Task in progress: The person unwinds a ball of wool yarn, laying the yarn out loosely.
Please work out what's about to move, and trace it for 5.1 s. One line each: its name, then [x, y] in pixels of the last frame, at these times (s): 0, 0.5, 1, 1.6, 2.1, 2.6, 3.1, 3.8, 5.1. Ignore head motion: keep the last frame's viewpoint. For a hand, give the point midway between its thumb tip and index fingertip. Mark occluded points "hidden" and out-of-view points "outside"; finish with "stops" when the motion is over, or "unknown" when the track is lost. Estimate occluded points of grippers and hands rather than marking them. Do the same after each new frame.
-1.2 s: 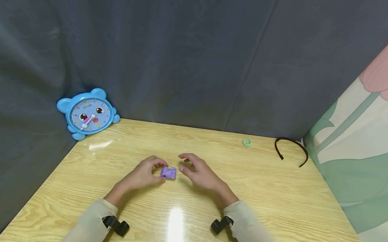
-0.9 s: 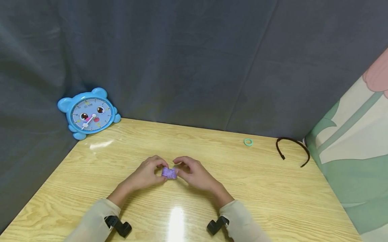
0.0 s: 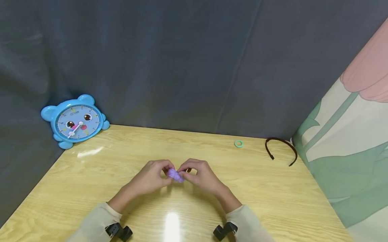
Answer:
purple wool yarn bundle: [175, 175] [179, 176] [179, 177] [178, 170] [174, 167] [171, 163] [168, 161] [164, 160] [157, 156]
left hand: [178, 177] [181, 177] [183, 179] [181, 172] [175, 169] [172, 165] [169, 163] [165, 161] [157, 158]
right hand: [182, 174] [188, 171] [188, 175] [201, 168] [216, 164] [228, 162] [242, 158] [260, 157] [289, 157]

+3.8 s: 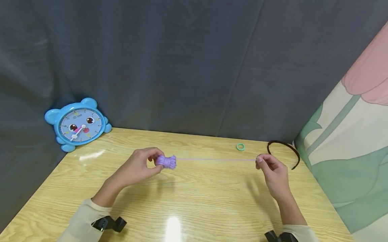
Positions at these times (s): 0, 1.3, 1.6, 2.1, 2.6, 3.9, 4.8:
purple wool yarn bundle: [166, 162] [159, 158] [157, 158] [153, 156] [158, 159] [164, 162] [163, 161]
left hand: [167, 163] [159, 160] [157, 160] [155, 157] [159, 161] [165, 165] [165, 163]
right hand: [262, 160] [291, 160] [300, 159] [311, 160] [305, 164] [202, 167] [171, 179]

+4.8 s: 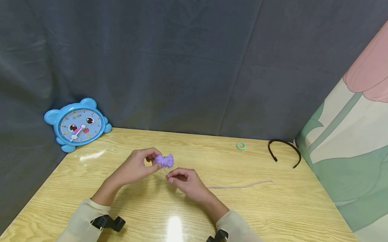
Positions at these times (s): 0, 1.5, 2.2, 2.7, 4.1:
right hand: [172, 178] [214, 162] [232, 158] [238, 155] [263, 153]

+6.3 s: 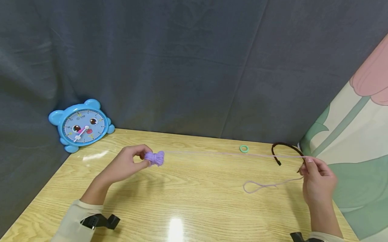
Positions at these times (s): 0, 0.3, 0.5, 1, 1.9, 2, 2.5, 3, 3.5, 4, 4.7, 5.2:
purple wool yarn bundle: [155, 158] [151, 156] [152, 157] [159, 162] [160, 162] stops
left hand: [156, 160] [153, 159] [154, 160] [160, 165] [162, 165] [162, 165] [162, 165] [163, 165] [162, 164] [161, 167] stops
right hand: [310, 157] [311, 158] [311, 158] [300, 162] [224, 164] [215, 165] [195, 169] [180, 176] [184, 183] [204, 172] [220, 163] [229, 165]

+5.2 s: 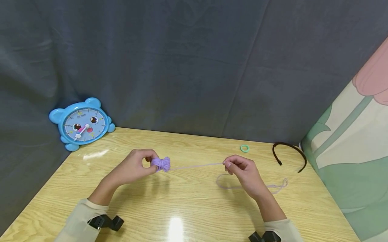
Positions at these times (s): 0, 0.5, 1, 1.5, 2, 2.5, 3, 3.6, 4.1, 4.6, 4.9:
purple wool yarn bundle: [161, 164] [160, 164] [159, 164] [158, 163] [159, 163] [159, 162] [156, 159] [154, 158] [151, 158] [145, 153] [148, 153]
left hand: [162, 167] [162, 167] [161, 166] [160, 165] [161, 166] [159, 164] [157, 163] [155, 160] [152, 160] [148, 155] [150, 156]
right hand: [229, 165] [240, 162] [247, 161] [255, 158] [268, 155] [279, 153] [289, 155] [303, 158] [315, 160] [323, 162] [319, 162]

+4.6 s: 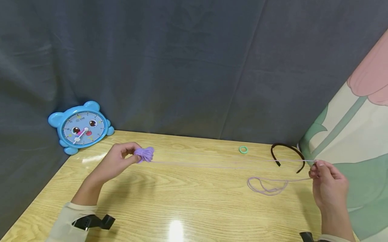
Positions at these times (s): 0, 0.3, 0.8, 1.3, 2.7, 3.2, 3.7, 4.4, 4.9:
purple wool yarn bundle: [144, 155] [147, 155] [155, 162] stops
left hand: [147, 157] [149, 158] [156, 165] stops
right hand: [320, 162] [316, 162] [293, 160] [237, 162] [176, 184] [194, 176] [210, 173] [223, 170] [227, 167]

